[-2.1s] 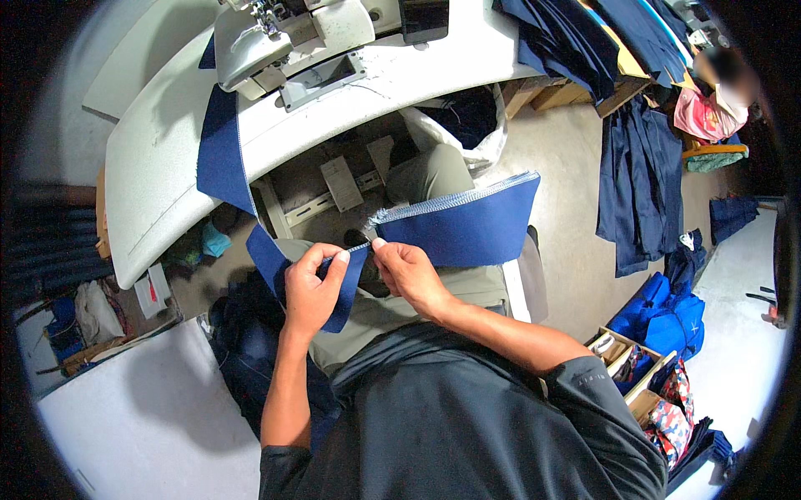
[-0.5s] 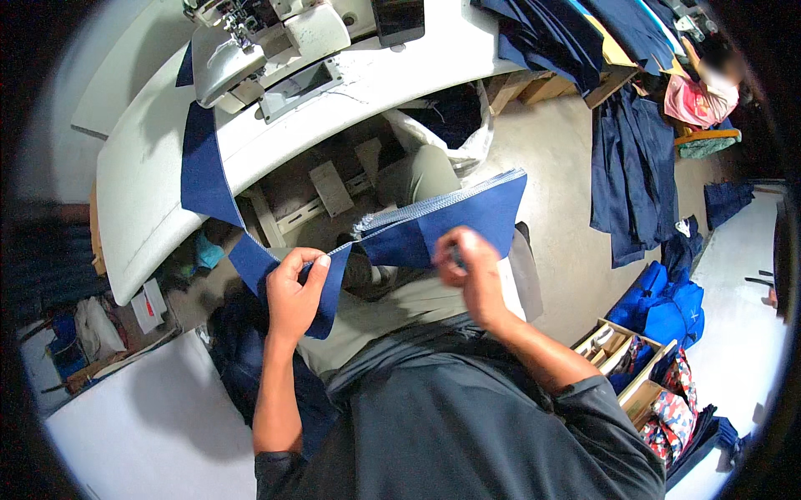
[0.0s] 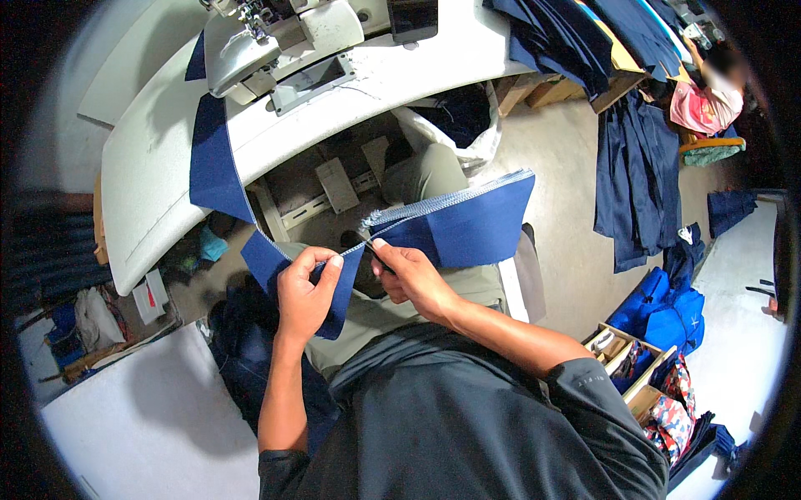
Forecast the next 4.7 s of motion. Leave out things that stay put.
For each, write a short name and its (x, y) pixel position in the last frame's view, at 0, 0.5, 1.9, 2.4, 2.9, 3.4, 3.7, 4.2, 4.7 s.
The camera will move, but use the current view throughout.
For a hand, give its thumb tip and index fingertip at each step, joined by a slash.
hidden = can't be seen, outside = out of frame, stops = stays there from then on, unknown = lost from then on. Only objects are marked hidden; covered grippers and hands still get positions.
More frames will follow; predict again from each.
thread snips with teal handle: (374, 252) (390, 261) (402, 256) (368, 243) (400, 266) (559, 192) (554, 195) (386, 249) (364, 244)
blue fabric panel: (305, 281) (308, 285) (458, 227) (458, 227) (458, 227) hidden hidden hidden hidden
blue fabric panel: (214, 162) (214, 162) (311, 283) (311, 286) (334, 292) (462, 232) stops
blue fabric panel: (196, 62) (196, 62) (196, 62) (196, 62) (196, 62) (292, 279) (296, 275) (303, 278) (303, 280)
right hand: (378, 240)/(381, 274) (376, 259)/(382, 281) (411, 246)/(405, 276) (371, 241)/(375, 269) (376, 273)/(381, 281) (539, 191)/(537, 199) (536, 186)/(537, 192) (398, 243)/(394, 276) (373, 245)/(373, 273)

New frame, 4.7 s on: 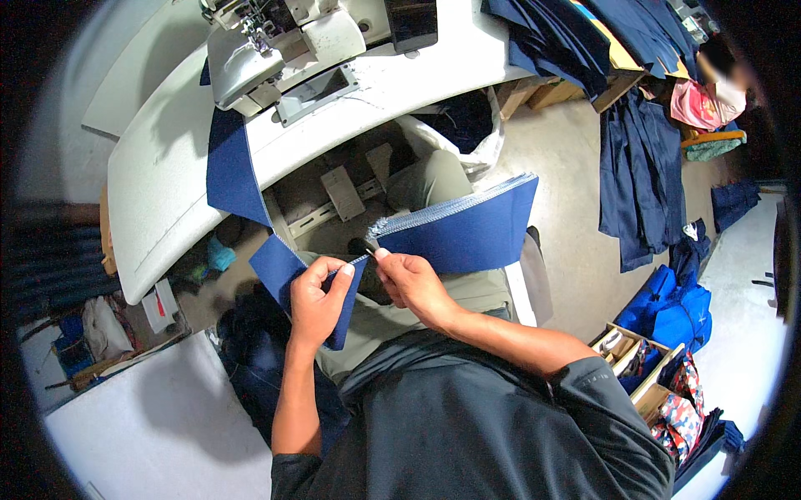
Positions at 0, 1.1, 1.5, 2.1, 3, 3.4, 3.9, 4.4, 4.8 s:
thread snips with teal handle: (372, 251) (548, 194) (456, 279) (376, 248) (563, 191) (548, 194) (454, 260) (372, 247) (395, 268)
blue fabric panel: (313, 287) (456, 234) (462, 234) (462, 234) hidden hidden hidden hidden hidden
blue fabric panel: (232, 171) (303, 280) (311, 284) (316, 289) (464, 244) (459, 238) stops
blue fabric panel: (205, 74) (205, 74) (205, 74) (205, 74) (269, 265) (284, 269) (292, 275) (295, 280) (304, 281)
left hand: (348, 270)/(348, 272) (339, 254)/(334, 256) (342, 260)/(340, 262) (345, 269)/(344, 271) (347, 280)/(340, 279) (343, 255)/(338, 255) (349, 258)/(345, 259) (351, 263)/(348, 263) (363, 259)/(366, 265)
right hand: (381, 251)/(382, 279) (534, 190)/(536, 196) (455, 251)/(442, 276) (383, 251)/(385, 280) (543, 194)/(541, 202) (530, 191)/(530, 200) (461, 242)/(446, 271) (381, 250)/(384, 280) (374, 277)/(384, 287)

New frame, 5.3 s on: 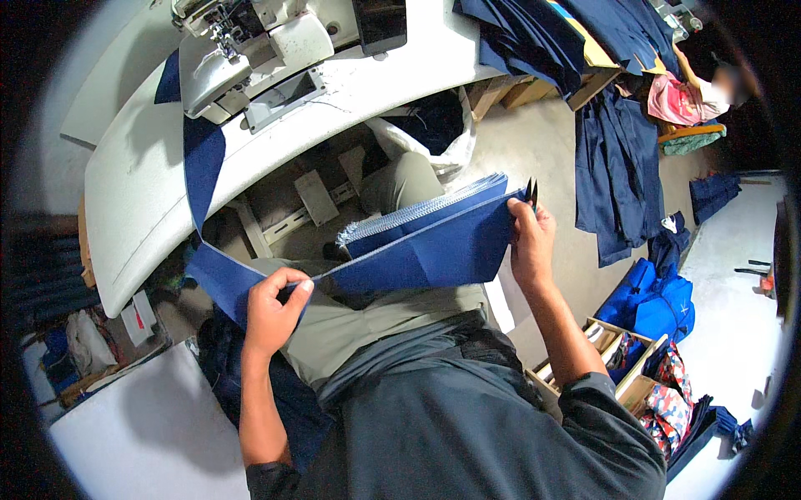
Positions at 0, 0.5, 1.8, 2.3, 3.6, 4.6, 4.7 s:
thread snips with teal handle: (532, 196) (538, 202) (387, 274) (534, 188) (344, 252) (526, 198) (523, 198)
blue fabric panel: (432, 252) (430, 235) (430, 235) hidden hidden hidden hidden
blue fabric panel: (229, 281) (253, 281) (318, 296) (434, 242) (433, 237) hidden hidden
blue fabric panel: (203, 162) (203, 162) (203, 162) (298, 272) (294, 266) (433, 239) (432, 239)
blue fabric panel: (169, 80) (169, 80) (169, 80) (169, 80) (169, 80) (268, 300) (269, 299)
left hand: (308, 284)/(304, 282) (315, 263)/(310, 264) (316, 280)/(320, 277) (297, 274)/(296, 269) (308, 276)/(305, 278) (305, 266)/(301, 267) (305, 264)/(301, 265)
right hand: (511, 201)/(511, 211) (519, 195)/(516, 202) (362, 274)/(370, 283) (515, 193)/(519, 201) (352, 256)/(353, 286) (507, 198)/(506, 208) (503, 198)/(503, 208)

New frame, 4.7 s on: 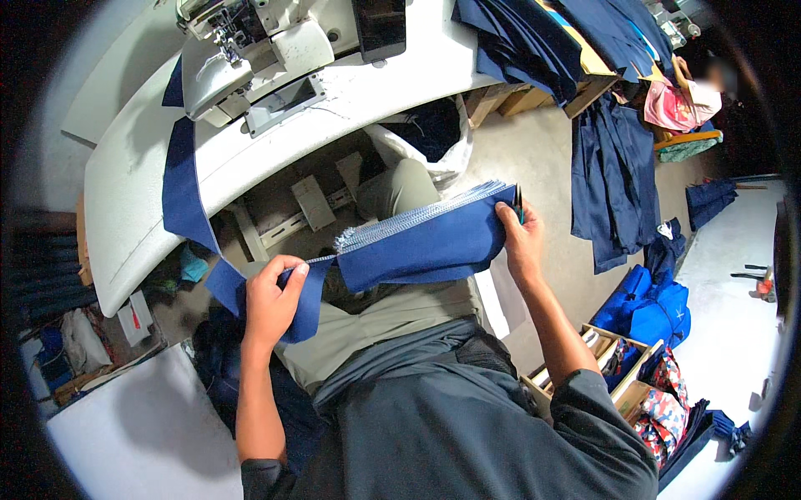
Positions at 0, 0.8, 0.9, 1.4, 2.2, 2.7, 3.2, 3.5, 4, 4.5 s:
thread snips with teal handle: (518, 205) (424, 263) (410, 271) (350, 271) (455, 227) (511, 204) (389, 268) (347, 266) (363, 275) (513, 209)
blue fabric panel: (267, 301) (278, 300) (280, 301) (285, 307) (369, 295) (422, 247) (430, 242) stops
blue fabric panel: (183, 187) (183, 187) (183, 187) (183, 187) (223, 219) (269, 294) (279, 300) (280, 302) (280, 308) (417, 273)
blue fabric panel: (173, 87) (173, 87) (173, 87) (173, 87) (173, 87) (173, 87) (173, 87) (173, 87) (173, 87) (241, 290)
blue fabric panel: hidden hidden hidden hidden hidden (172, 83) (172, 83) (172, 83) (172, 83) (176, 169)
left hand: (303, 268)/(298, 269) (307, 270)/(303, 270) (308, 271)/(305, 271) (313, 279)/(309, 279) (319, 282)/(319, 287) (305, 268)/(300, 268) (312, 274)/(310, 275) (316, 276)/(314, 278) (320, 278)/(318, 281) (312, 299)/(308, 300)
right hand: (499, 205)/(498, 214) (477, 225)/(464, 237) (415, 249)/(402, 275) (353, 257)/(354, 289) (424, 253)/(423, 261) (494, 201)/(495, 208) (396, 256)/(385, 286) (354, 259)/(357, 289) (351, 276)/(357, 291) (488, 216)/(489, 220)

